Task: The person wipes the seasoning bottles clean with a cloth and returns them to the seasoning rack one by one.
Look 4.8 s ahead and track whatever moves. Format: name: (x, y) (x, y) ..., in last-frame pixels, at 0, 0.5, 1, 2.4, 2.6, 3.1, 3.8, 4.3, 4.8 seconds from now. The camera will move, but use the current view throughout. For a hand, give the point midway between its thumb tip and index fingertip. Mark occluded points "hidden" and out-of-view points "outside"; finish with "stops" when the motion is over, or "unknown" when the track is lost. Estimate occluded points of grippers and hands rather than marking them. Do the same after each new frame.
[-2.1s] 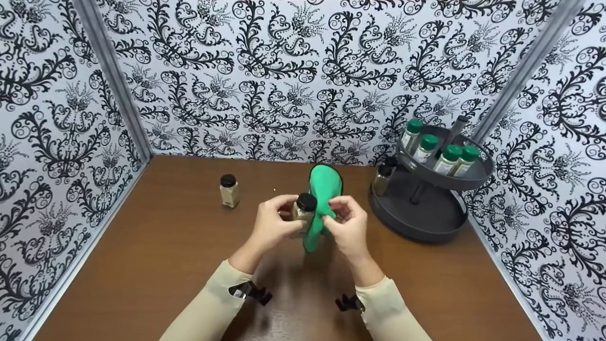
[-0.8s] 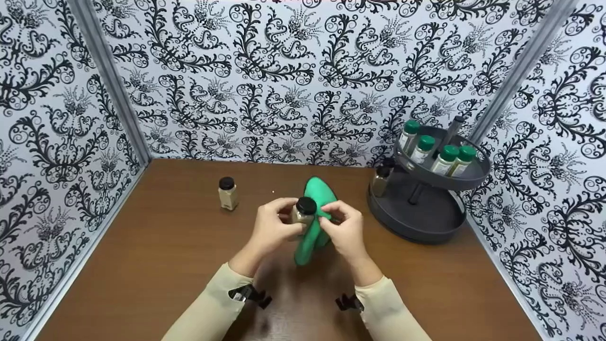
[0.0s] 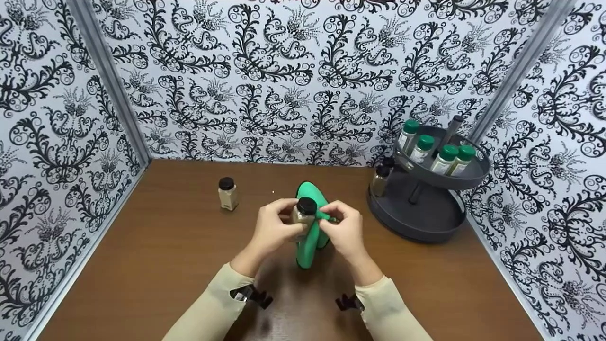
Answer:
green cloth: (313, 225) (312, 227) (315, 219) (302, 252) (304, 250) (323, 202) (302, 248) (326, 200) (298, 258)
right hand: (322, 218) (322, 220) (322, 219) (313, 233) (316, 230) (330, 214) (314, 227) (331, 212) (314, 234)

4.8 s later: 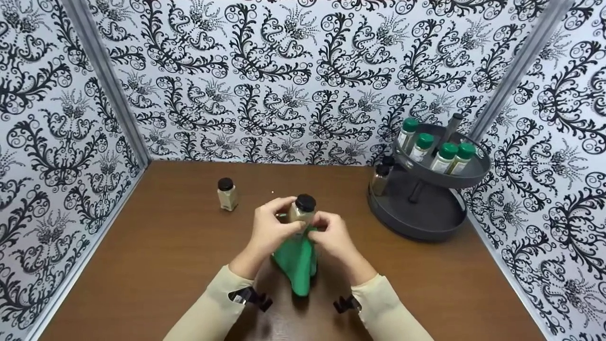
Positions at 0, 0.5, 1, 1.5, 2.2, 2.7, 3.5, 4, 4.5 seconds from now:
green cloth: (297, 259) (324, 198) (300, 256) (320, 203) (313, 234) (311, 231) (319, 213) (301, 257) (317, 221)
right hand: (313, 234) (330, 215) (315, 233) (329, 215) (323, 220) (320, 224) (327, 216) (315, 230) (325, 219)

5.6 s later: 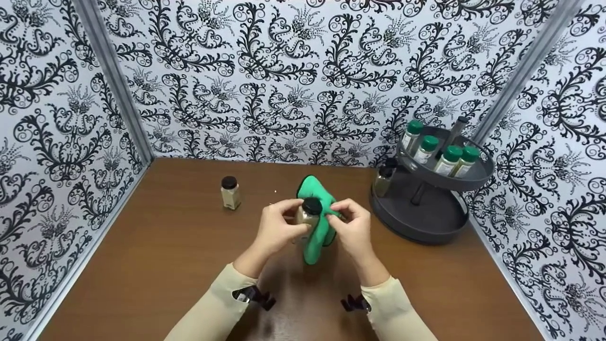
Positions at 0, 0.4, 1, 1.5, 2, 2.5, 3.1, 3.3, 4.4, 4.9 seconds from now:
black-capped seasoning bottle: (308, 217) (309, 218) (306, 217) (310, 218) (302, 212) (301, 213) (295, 222) (293, 223) stops
green cloth: (320, 218) (313, 251) (320, 227) (324, 215) (307, 251) (322, 230) (336, 219) stops
left hand: (309, 216) (312, 217) (309, 215) (311, 217) (304, 209) (304, 214) (294, 222) (292, 223) stops
right hand: (329, 216) (324, 225) (327, 220) (333, 215) (318, 229) (338, 215) (354, 206) stops

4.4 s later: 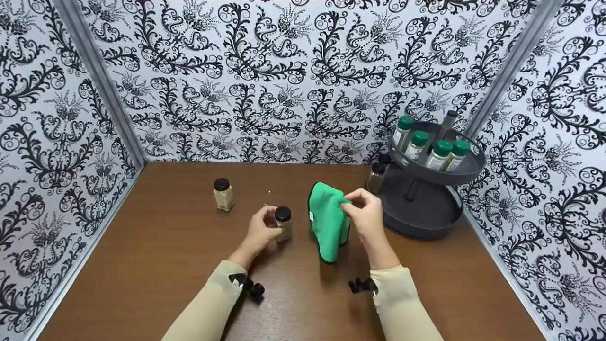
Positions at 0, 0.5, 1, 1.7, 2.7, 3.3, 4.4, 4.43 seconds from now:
black-capped seasoning bottle: (283, 224) (284, 224) (285, 225) (292, 227) (302, 222) stops
green cloth: (329, 220) (329, 220) (329, 221) (320, 221) (316, 216) (313, 219) (311, 245) (310, 250)
left hand: (283, 224) (283, 222) (283, 224) (290, 228) (302, 224) stops
right hand: (345, 205) (346, 205) (344, 205) (335, 207) (322, 212) (320, 214) (317, 224) (317, 224)

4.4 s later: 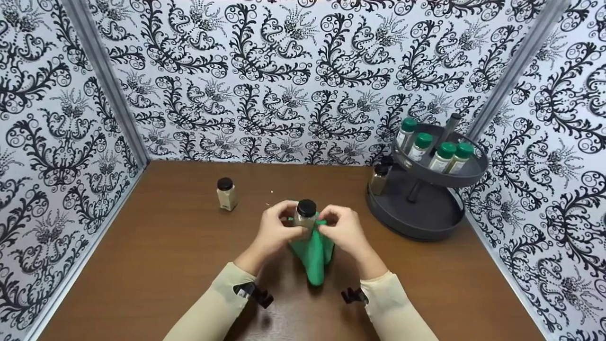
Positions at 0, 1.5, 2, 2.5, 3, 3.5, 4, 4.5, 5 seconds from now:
green cloth: (313, 250) (315, 247) (318, 232) (320, 243) (322, 227) (322, 233) (313, 252) (317, 225) (318, 231)
right hand: (321, 225) (322, 221) (324, 215) (325, 218) (327, 212) (325, 214) (322, 226) (322, 216) (322, 215)

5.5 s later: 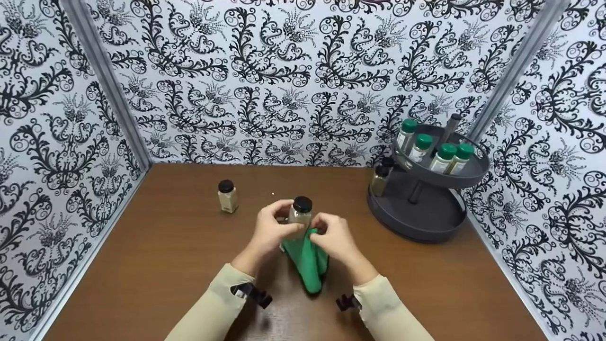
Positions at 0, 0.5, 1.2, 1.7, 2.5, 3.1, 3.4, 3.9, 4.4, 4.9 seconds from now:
black-capped seasoning bottle: (299, 217) (302, 219) (303, 220) (305, 220) (305, 221) (300, 217) (296, 221) (291, 229) stops
green cloth: (307, 256) (316, 223) (317, 215) (318, 215) (319, 218) (307, 252) (324, 225) (335, 222) (329, 224) (326, 227)
left hand: (301, 217) (304, 220) (305, 221) (307, 222) (306, 223) (302, 219) (296, 224) (291, 229) stops
right hand: (314, 234) (322, 219) (324, 217) (329, 213) (328, 214) (318, 228) (338, 211) (352, 204) (346, 208) (342, 210)

